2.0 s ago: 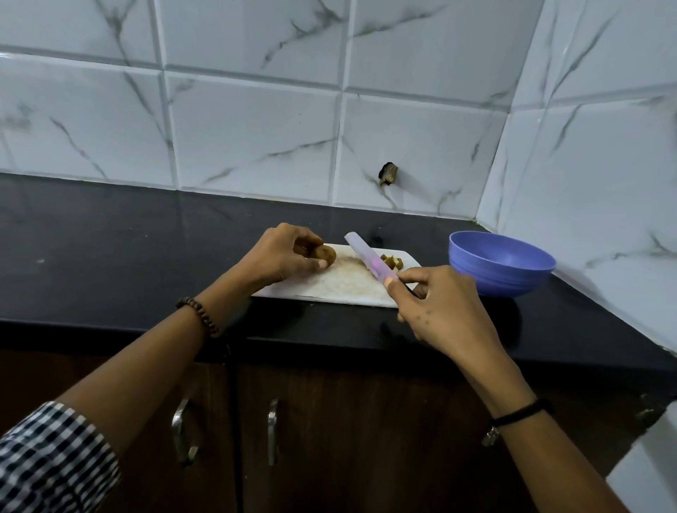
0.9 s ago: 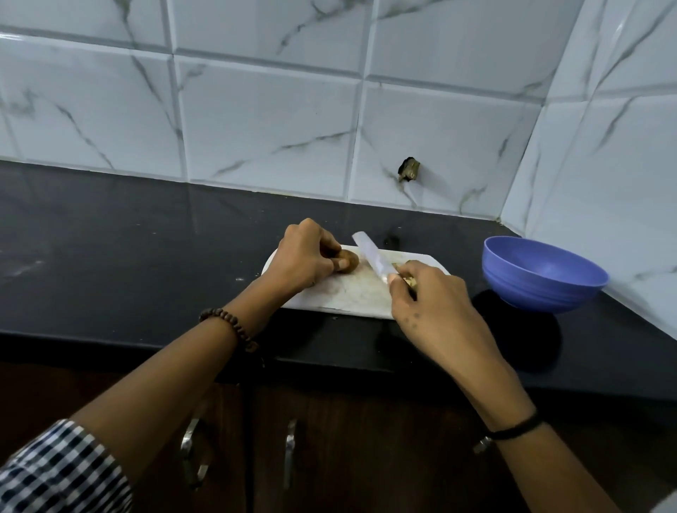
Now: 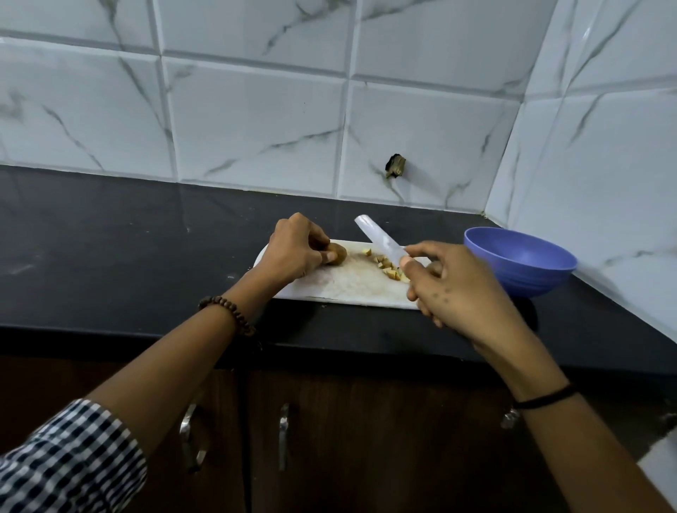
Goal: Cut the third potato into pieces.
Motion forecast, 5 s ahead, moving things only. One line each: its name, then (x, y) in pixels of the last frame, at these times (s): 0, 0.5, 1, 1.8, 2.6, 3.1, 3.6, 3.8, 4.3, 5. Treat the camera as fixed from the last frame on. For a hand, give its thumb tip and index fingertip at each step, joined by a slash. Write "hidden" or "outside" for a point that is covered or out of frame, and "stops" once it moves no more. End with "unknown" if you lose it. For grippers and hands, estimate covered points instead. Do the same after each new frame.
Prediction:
kitchen knife: (389, 246) (348, 242) (344, 239) (350, 267) (378, 253) (340, 271) (365, 251) (368, 253) (376, 257) (375, 262)
small brown potato: (334, 254) (334, 252) (336, 254) (335, 251) (323, 251) (323, 251) (323, 251) (323, 251) (331, 260) (348, 267)
potato half: hidden hidden hidden hidden (309, 242) (296, 239) (307, 238) hidden hidden hidden
left hand: (338, 252)/(328, 246) (336, 253)/(334, 247) (333, 253)/(333, 250) (334, 246)/(325, 252) (305, 249)/(311, 235) (293, 238)/(301, 243) (310, 242)/(305, 229) (304, 230)/(314, 223) (343, 257)/(341, 249) (354, 269)/(347, 263)
right hand: (404, 256)/(394, 255) (366, 249)/(360, 260) (357, 247)/(366, 266) (368, 278)/(377, 291) (397, 257)/(384, 263) (356, 268)/(354, 281) (381, 257)/(378, 279) (383, 258)/(380, 279) (394, 262)/(378, 264) (391, 264)/(380, 259)

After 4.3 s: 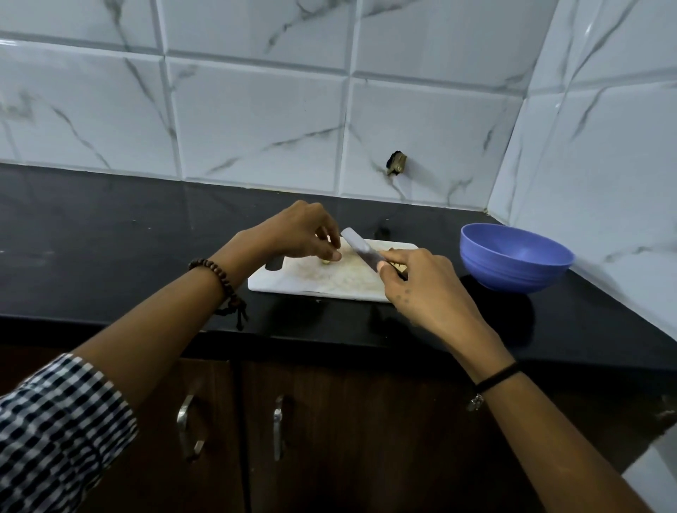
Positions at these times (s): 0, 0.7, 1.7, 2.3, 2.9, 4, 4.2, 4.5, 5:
kitchen knife: (369, 254) (368, 258) (352, 266) (385, 284) (397, 257) (357, 252) (354, 256) (360, 269) (388, 278)
small brown potato: (327, 257) (344, 263) (340, 261) (342, 259) (349, 261) (343, 259) (342, 261) (343, 258) (324, 255)
left hand: (339, 254)/(338, 246) (349, 266)/(343, 260) (341, 261)/(344, 258) (343, 259)/(339, 257) (337, 248)/(354, 233) (343, 252)/(341, 250) (342, 252)/(340, 250) (344, 252)/(345, 249) (323, 245)/(327, 235)
right hand: (386, 258)/(372, 260) (383, 260)/(373, 256) (360, 283)/(364, 285) (397, 285)/(409, 297) (414, 258)/(421, 280) (370, 259)/(375, 271) (368, 263)/(378, 275) (370, 275)/(384, 283) (403, 279)/(408, 295)

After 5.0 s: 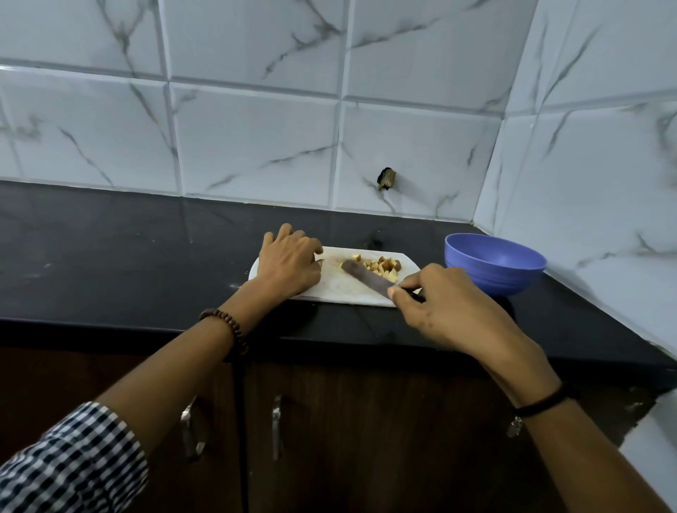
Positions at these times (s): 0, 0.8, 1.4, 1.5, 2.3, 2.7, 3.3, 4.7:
kitchen knife: (377, 282) (384, 267) (369, 274) (364, 275) (368, 288) (390, 275) (387, 270) (390, 294)
small brown potato: (318, 263) (333, 271) (345, 273) (346, 274) (341, 271) (345, 273) (353, 274) (346, 272)
left hand: (318, 255)/(321, 245) (335, 267)/(338, 262) (346, 266)/(340, 263) (345, 264)/(340, 262) (347, 264)/(339, 265) (344, 255)/(352, 253) (355, 270)/(352, 267) (341, 267)/(346, 267)
right hand: (390, 283)/(395, 297) (398, 272)/(396, 283) (379, 280)/(381, 292) (373, 281)/(377, 288) (374, 292)/(384, 300) (405, 277)/(402, 285) (396, 276)/(399, 289) (402, 299)/(412, 314)

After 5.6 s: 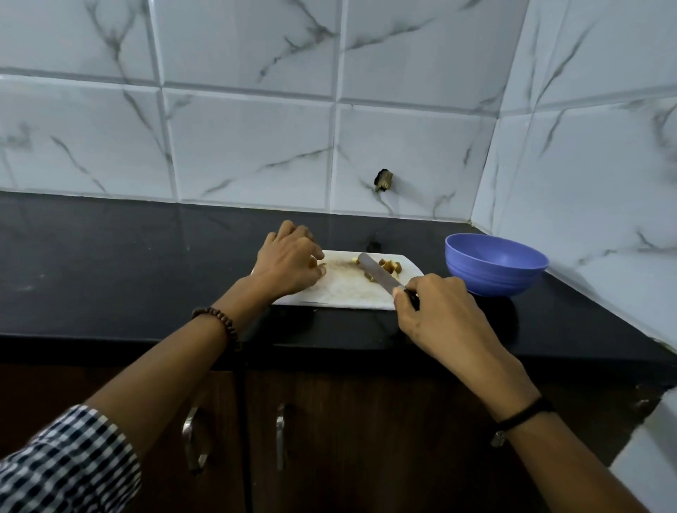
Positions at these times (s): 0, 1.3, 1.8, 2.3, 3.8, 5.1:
kitchen knife: (384, 278) (353, 273) (369, 291) (387, 277) (394, 272) (380, 280)
small brown potato: (320, 268) (339, 278) (341, 276) (352, 259) (349, 270) (347, 269)
left hand: (324, 264)/(323, 255) (338, 277)/(339, 274) (340, 277)/(340, 274) (336, 267)/(346, 255) (353, 275)/(350, 266) (348, 274)/(349, 261)
right hand: (394, 285)/(403, 294) (360, 286)/(367, 293) (376, 296)/(386, 306) (402, 280)/(402, 292) (410, 274)/(407, 284) (391, 281)/(395, 284)

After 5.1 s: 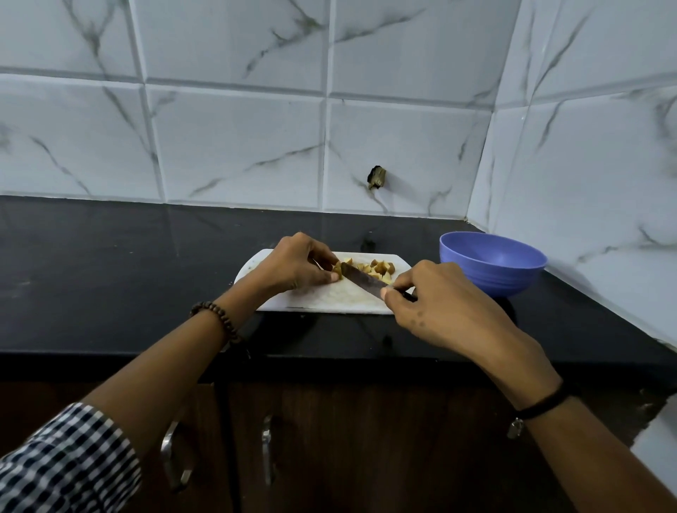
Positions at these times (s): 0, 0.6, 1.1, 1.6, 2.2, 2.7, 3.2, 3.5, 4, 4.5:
right hand: (382, 285)/(386, 287) (384, 282)/(388, 287) (387, 286)/(388, 290) (385, 287)/(385, 288) (381, 290)/(387, 293) (372, 284)/(380, 289) (375, 291)/(382, 301) (381, 288)/(385, 299) (383, 284)/(389, 297) (368, 279)/(379, 297)

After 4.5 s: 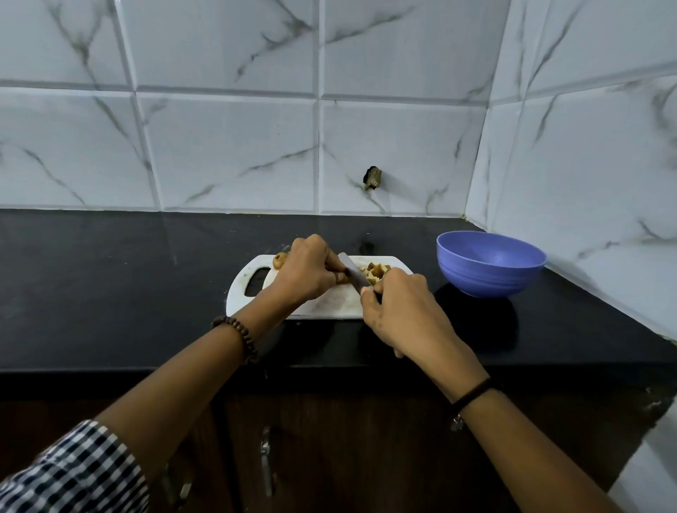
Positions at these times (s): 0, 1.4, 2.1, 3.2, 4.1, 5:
kitchen knife: (359, 278) (355, 290) (362, 291) (324, 274) (353, 310) (360, 281)
potato half: (280, 260) (295, 270) (294, 267) (319, 283) (314, 282) (328, 282)
left hand: (342, 274)/(346, 268) (291, 264)/(301, 248) (305, 265)/(301, 260) (315, 282)/(320, 276) (308, 279)/(301, 279) (327, 279)/(329, 276)
right hand: (364, 284)/(375, 302) (367, 294)/(379, 299) (374, 297)/(386, 303) (339, 280)/(351, 288) (364, 309)/(376, 315) (370, 287)/(375, 289)

